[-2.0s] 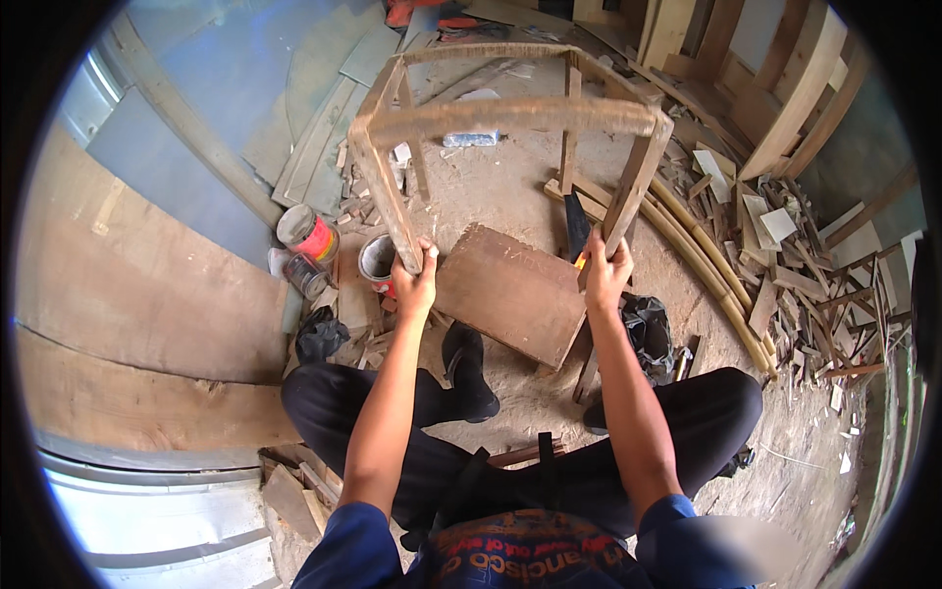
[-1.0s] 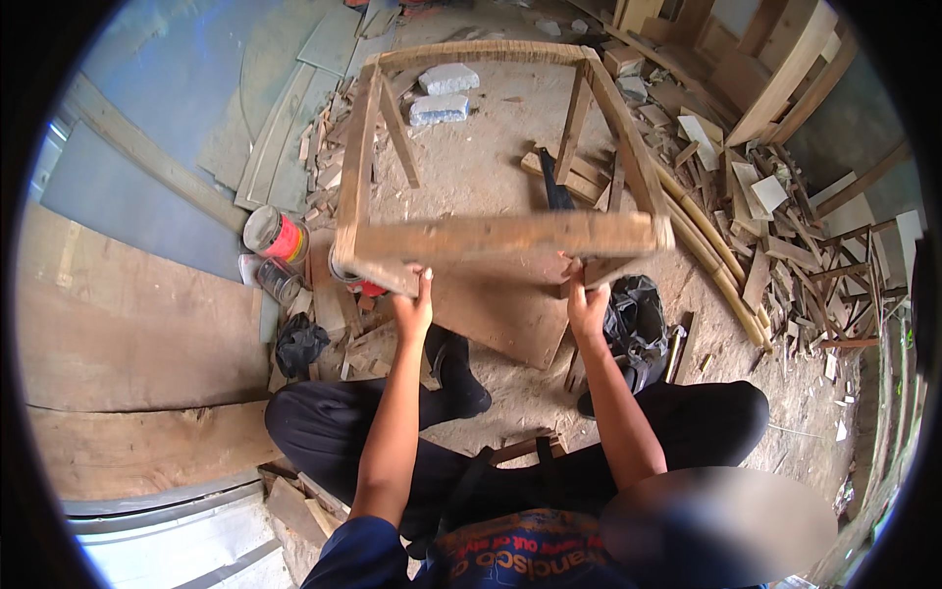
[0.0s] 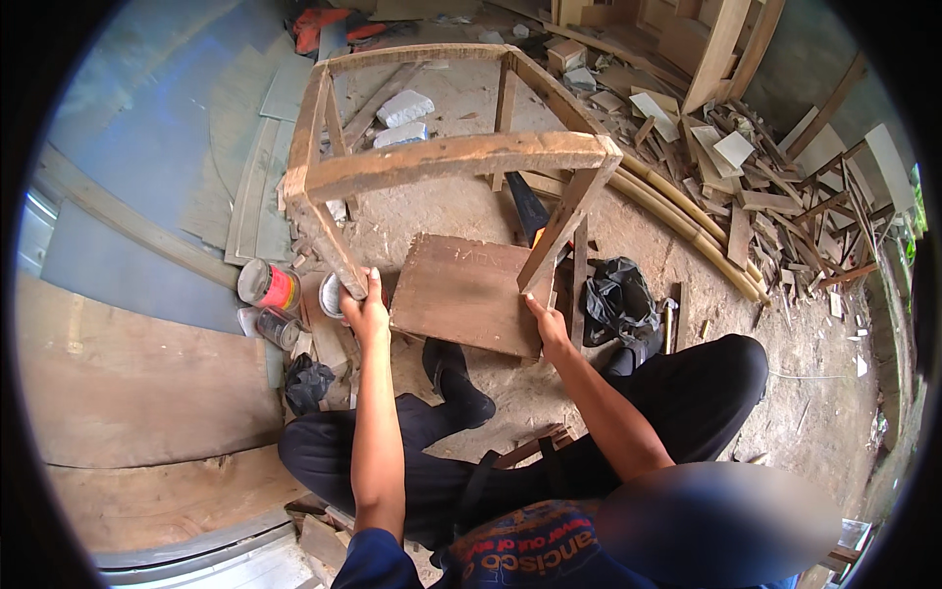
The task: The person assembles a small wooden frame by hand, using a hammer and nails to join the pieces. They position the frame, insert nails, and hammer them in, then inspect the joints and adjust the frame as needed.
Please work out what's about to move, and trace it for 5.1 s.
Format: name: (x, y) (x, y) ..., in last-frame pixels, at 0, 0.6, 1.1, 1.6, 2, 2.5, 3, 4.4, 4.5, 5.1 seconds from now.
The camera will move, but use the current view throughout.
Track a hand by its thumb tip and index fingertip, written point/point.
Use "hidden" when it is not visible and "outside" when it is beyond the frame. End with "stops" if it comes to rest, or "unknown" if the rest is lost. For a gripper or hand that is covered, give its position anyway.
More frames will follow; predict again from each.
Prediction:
wooden four-legged frame: (449, 155) (427, 66) (478, 88) (454, 127) (436, 139) (428, 143) (451, 189) (448, 248) (451, 247) (434, 237)
small brown wooden stool: (468, 292) (521, 217) (675, 204) (659, 212) (665, 221) stops
long dark wooden slat: (578, 280) (578, 280) (578, 280) (578, 280) (578, 280) (578, 280) (578, 280) (578, 280) (582, 263) (598, 251)
left hand: (372, 272)/(365, 273) (332, 218)/(322, 218) (394, 219)/(384, 218) (395, 250)/(386, 251) (387, 268)/(377, 268) (354, 272)/(365, 265) (444, 226)/(508, 192) (379, 291)/(377, 306) (379, 290)/(378, 305) (376, 286)/(367, 288)
right hand: (529, 296)/(524, 305) (585, 220)/(578, 240) (715, 223)/(700, 233) (688, 215)/(709, 224) (548, 221)/(550, 229) (547, 220)/(554, 230) (593, 220)/(589, 241) (576, 335)/(599, 329) (564, 354)/(591, 344) (617, 333)/(627, 323)

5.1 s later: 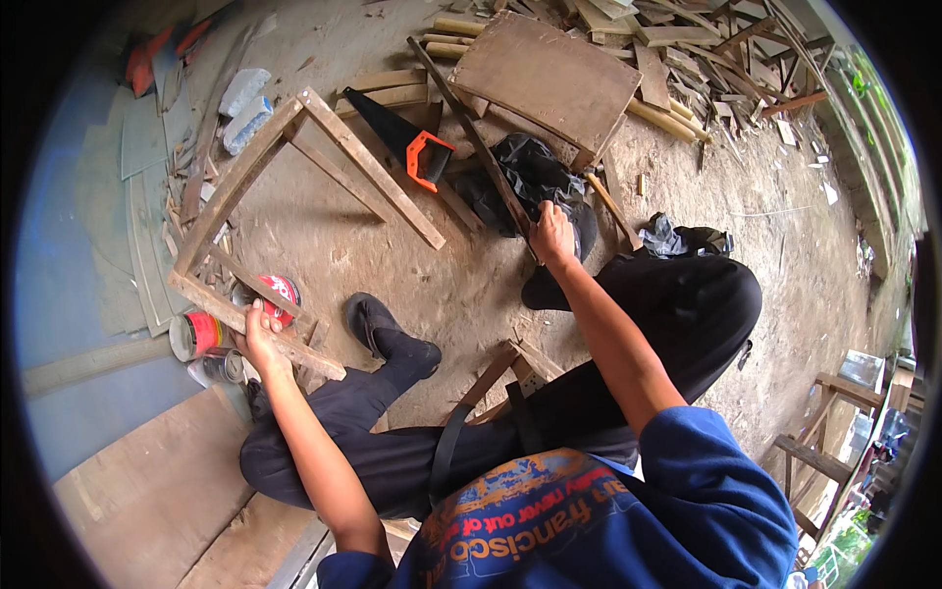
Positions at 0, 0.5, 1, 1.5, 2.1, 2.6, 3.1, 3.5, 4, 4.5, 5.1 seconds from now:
wooden four-legged frame: (287, 221) (280, 227) (270, 234) (263, 225) (286, 216) (294, 223) (298, 187) (303, 187) (289, 196) (280, 232) (282, 235)
small brown wooden stool: (545, 85) (545, 85) (545, 85) (545, 85) (545, 85) (545, 85) (545, 85) (545, 85) (545, 85) (545, 85) (577, 58)
left hand: (257, 303)/(252, 308) (252, 315)/(242, 307) (247, 309)/(233, 301) (244, 300)/(230, 293) (263, 303)/(260, 298) (283, 298)/(287, 299) (262, 417)/(277, 405) (279, 407)/(280, 393) (301, 252)/(286, 268) (290, 295)/(281, 297) (296, 325)/(296, 327)
right hand: (537, 223)/(543, 208) (630, 218)/(634, 217) (623, 223)/(632, 237) (565, 172)/(582, 171) (396, 217)/(441, 182) (453, 165)/(467, 155) (409, 180)/(416, 173) (406, 170)/(419, 165) (428, 187)/(440, 179) (431, 159)/(442, 143) (602, 91)/(604, 68)

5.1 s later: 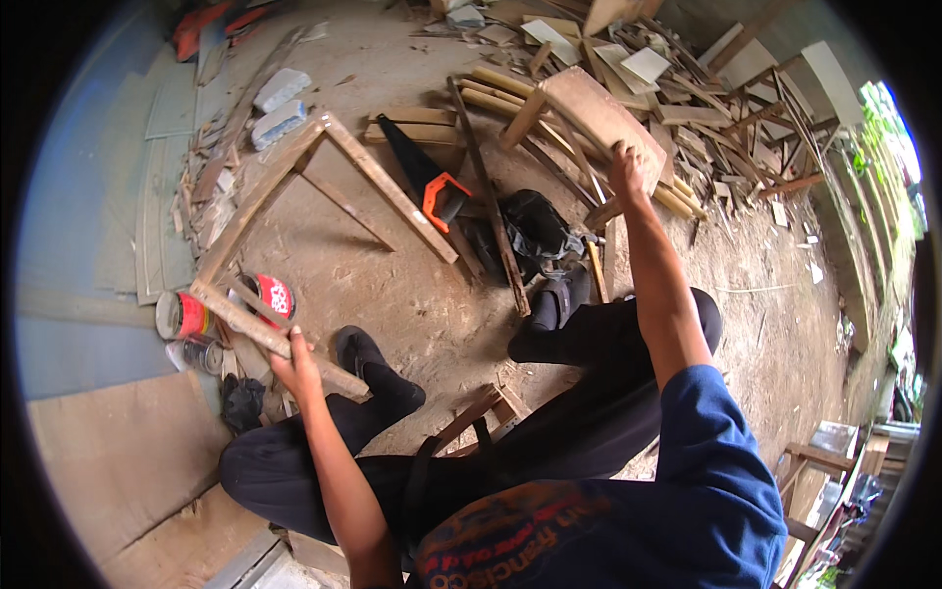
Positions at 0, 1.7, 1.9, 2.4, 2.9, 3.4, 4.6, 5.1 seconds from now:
wooden four-legged frame: (302, 236) (304, 243) (294, 247) (308, 232) (310, 243) (311, 245) (320, 245) (325, 244)
small brown wooden stool: (601, 130) (570, 151) stops
short wooden slat: (465, 253) (465, 253) (465, 253) (465, 253) (516, 224) (453, 221) (468, 301) (450, 281)
left hand: (296, 326)/(294, 328) (292, 341)/(293, 342) (294, 339)/(288, 339) (299, 312)/(287, 314) (302, 328)/(303, 331) (300, 331)/(299, 332) (396, 331)/(371, 316) (426, 323)/(415, 311)
right hand: (617, 163)/(623, 142) (550, 273)/(557, 269) (542, 271)/(543, 253) (539, 253)/(536, 229) (530, 239)/(546, 233) (406, 216)/(420, 202) (454, 300)/(474, 286) (439, 283)/(448, 275)

